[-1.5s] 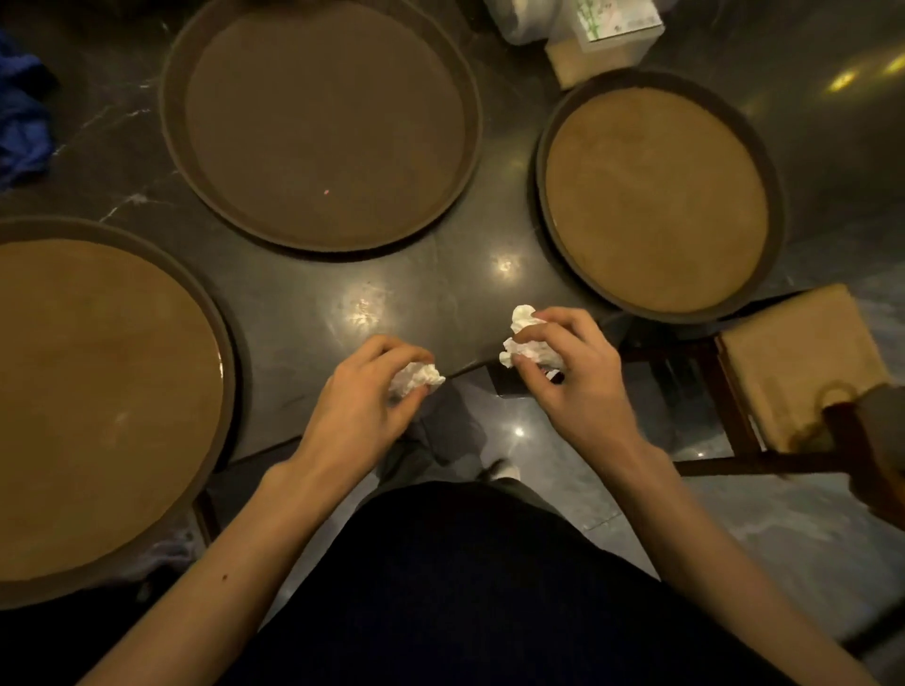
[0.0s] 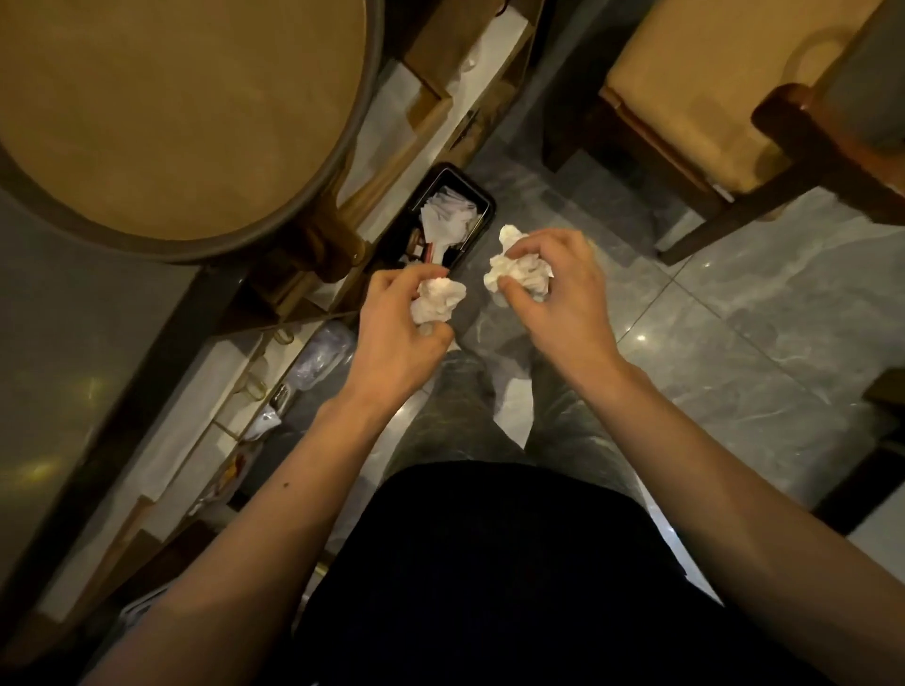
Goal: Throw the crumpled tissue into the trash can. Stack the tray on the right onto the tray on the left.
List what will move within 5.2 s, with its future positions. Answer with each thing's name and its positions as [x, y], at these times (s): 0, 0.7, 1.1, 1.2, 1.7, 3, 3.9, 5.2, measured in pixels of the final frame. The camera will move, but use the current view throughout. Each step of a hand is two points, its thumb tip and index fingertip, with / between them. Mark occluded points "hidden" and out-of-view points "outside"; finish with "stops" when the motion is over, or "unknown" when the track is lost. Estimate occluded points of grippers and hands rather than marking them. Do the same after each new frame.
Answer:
crumpled white tissue: [437, 298] [445, 234] [437, 243] [436, 244] [437, 240] [408, 259] [408, 259] hidden
crumpled white tissue: [516, 269] [480, 226] [459, 224] [458, 226] [460, 228] [457, 240] [457, 240] hidden
round tray with tan liner: [170, 64] [170, 64] [170, 64] [170, 64] [170, 64] [170, 64] [170, 64] [175, 46]
left hand: [443, 321]/[446, 272] [447, 244]/[432, 228] [439, 252]/[425, 239] [438, 253]/[423, 240] [445, 253]/[425, 244] [481, 328]/[448, 300] [140, 242]/[47, 206] [42, 153]/outside
right hand: [507, 279]/[511, 255] [481, 223]/[481, 210] [460, 226]/[462, 210] [459, 228]/[461, 212] [472, 229]/[472, 217] [498, 288]/[483, 238] [272, 76]/outside outside

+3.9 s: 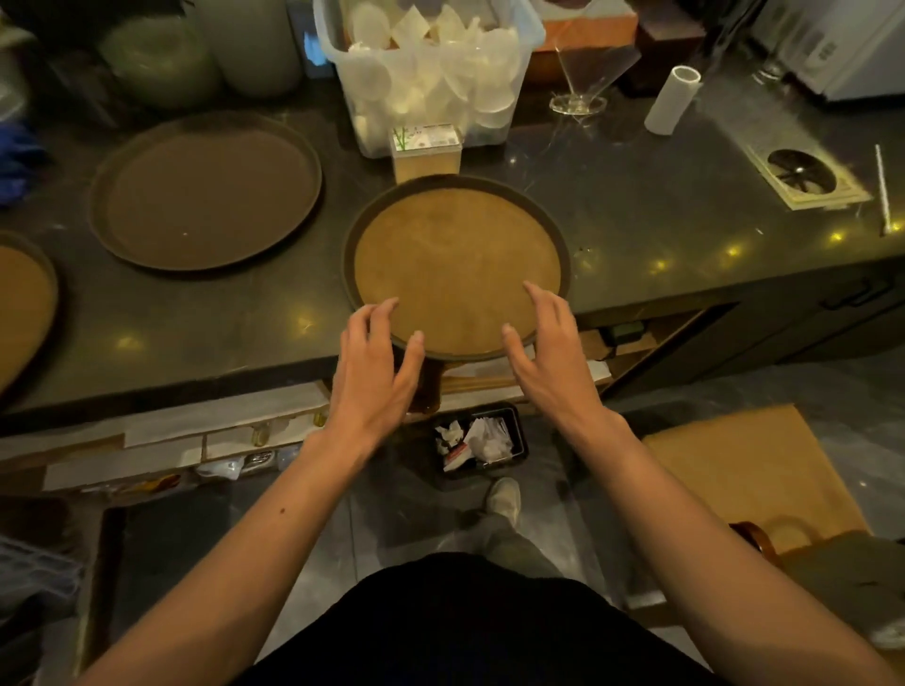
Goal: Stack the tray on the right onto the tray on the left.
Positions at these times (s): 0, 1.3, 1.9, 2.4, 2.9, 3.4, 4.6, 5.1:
round tray with tan liner: [457, 267] [459, 263] [437, 276] [409, 274] [304, 387] [84, 562] outside outside
left hand: [420, 327]/[398, 293] [380, 265]/[331, 249] [351, 256]/[319, 251] [310, 261]/[275, 255] [155, 429]/[94, 442] outside outside outside
right hand: [508, 319]/[529, 276] [543, 252]/[569, 230] [529, 255]/[566, 242] [513, 249]/[548, 233] [408, 307]/[431, 281] [205, 415]/[234, 371] outside/[22, 319] [11, 281]/[49, 267]

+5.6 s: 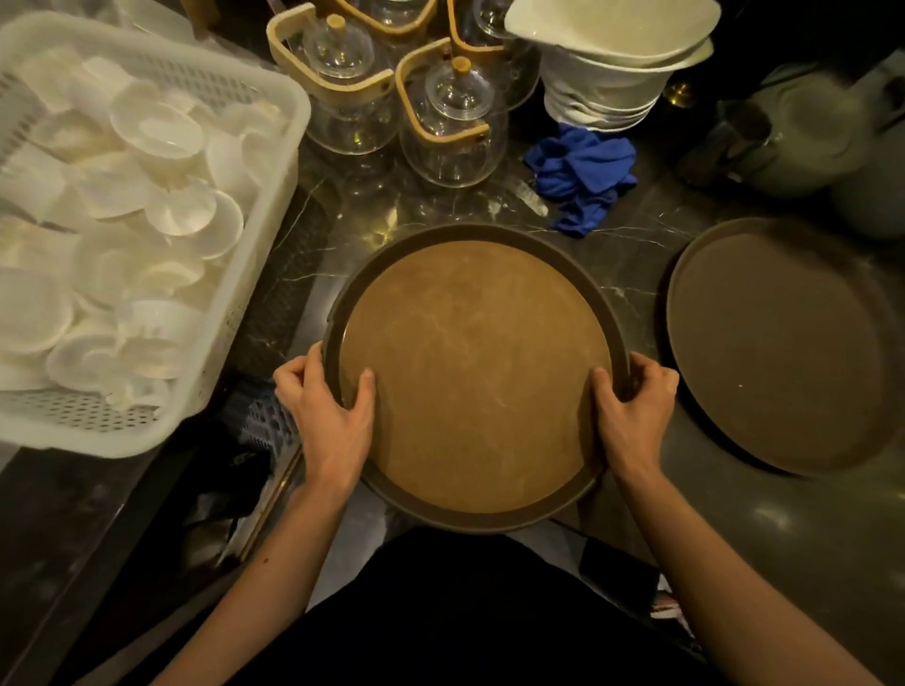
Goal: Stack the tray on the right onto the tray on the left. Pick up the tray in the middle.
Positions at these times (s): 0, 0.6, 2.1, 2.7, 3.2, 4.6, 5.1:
dark brown round tray: [785, 344] [785, 344] [785, 344] [785, 344] [789, 350] [712, 422] [511, 451]
left hand: [369, 368]/[319, 341] [370, 366]/[318, 334] [452, 377]/[415, 341] [778, 376]/[742, 326] [730, 328]/[688, 284] [599, 393]/[557, 363] [383, 419]/[335, 381]
right hand: [600, 362]/[628, 351] [601, 365]/[631, 350] [641, 399]/[669, 356] outside [898, 382]/outside [849, 451]/[897, 432] [664, 484]/[702, 468]

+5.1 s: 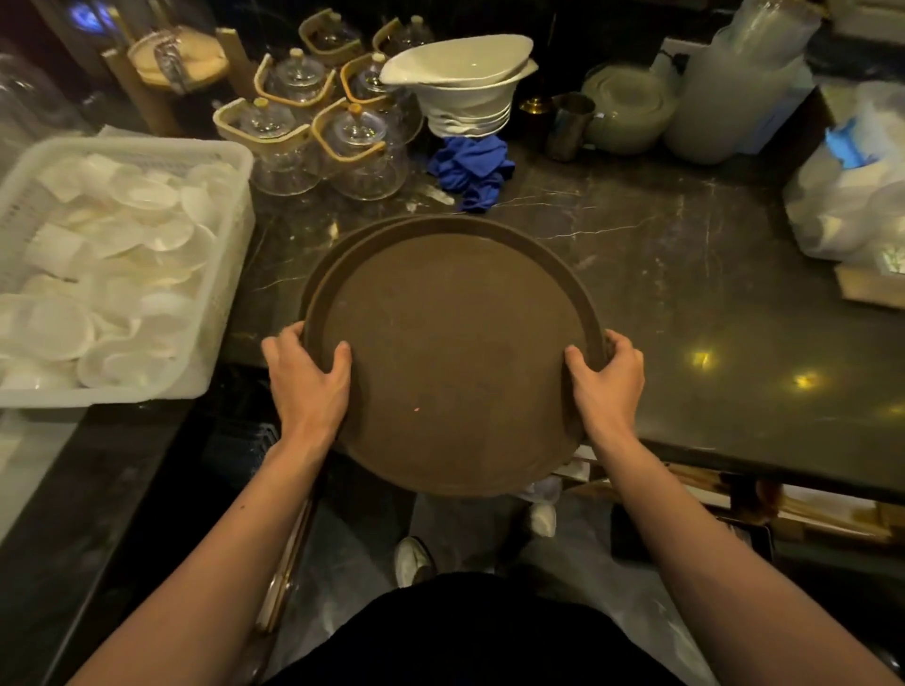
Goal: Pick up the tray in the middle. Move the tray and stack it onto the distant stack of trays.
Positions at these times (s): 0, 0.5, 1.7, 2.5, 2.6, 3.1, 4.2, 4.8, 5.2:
dark brown round tray: [455, 355] [439, 353] [423, 325] [426, 321] [426, 322] [429, 320] [465, 313] [376, 649] outside
left hand: [343, 338]/[302, 322] [336, 347]/[292, 332] [307, 337]/[290, 323] [331, 319]/[288, 309] [336, 319]/[287, 308] [349, 317]/[286, 296] [375, 331]/[273, 308] outside unknown
right hand: [574, 342]/[604, 328] [550, 333]/[579, 319] [524, 297]/[541, 285] [516, 294]/[546, 271] [507, 299]/[546, 269] [507, 311]/[546, 280] [557, 268]/[585, 218] [466, 463]/[446, 341] outside

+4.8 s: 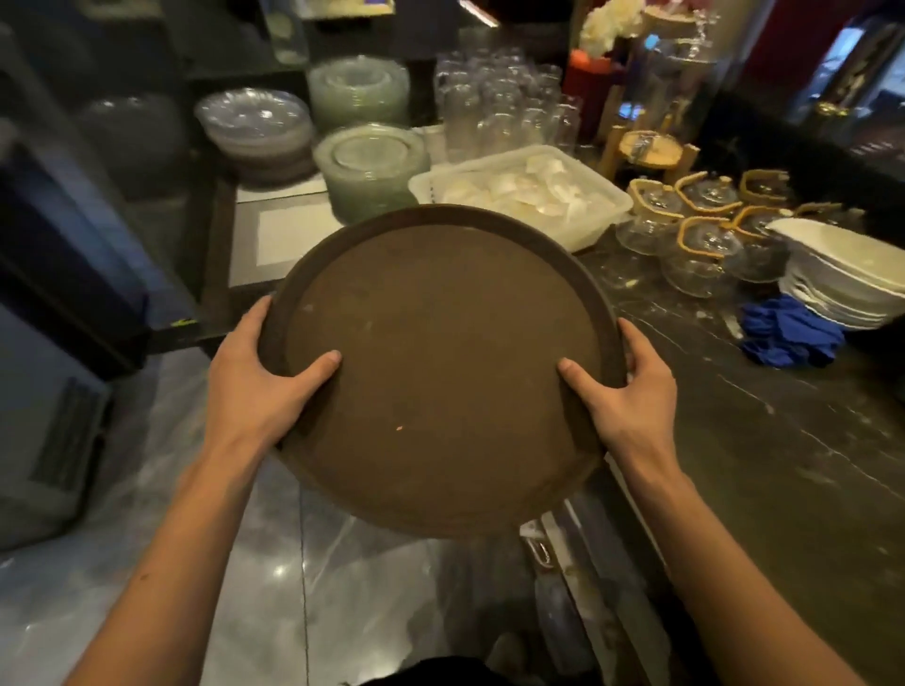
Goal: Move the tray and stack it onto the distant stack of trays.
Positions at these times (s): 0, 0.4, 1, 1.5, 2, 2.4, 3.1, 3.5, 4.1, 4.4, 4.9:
dark brown round tray: [443, 371] [47, 441] outside outside outside outside outside outside outside stops
left hand: [337, 352]/[266, 293] outside outside outside outside outside outside outside outside outside outside
right hand: [559, 360]/[617, 313] [204, 372]/[274, 299] outside outside outside outside outside outside outside outside outside

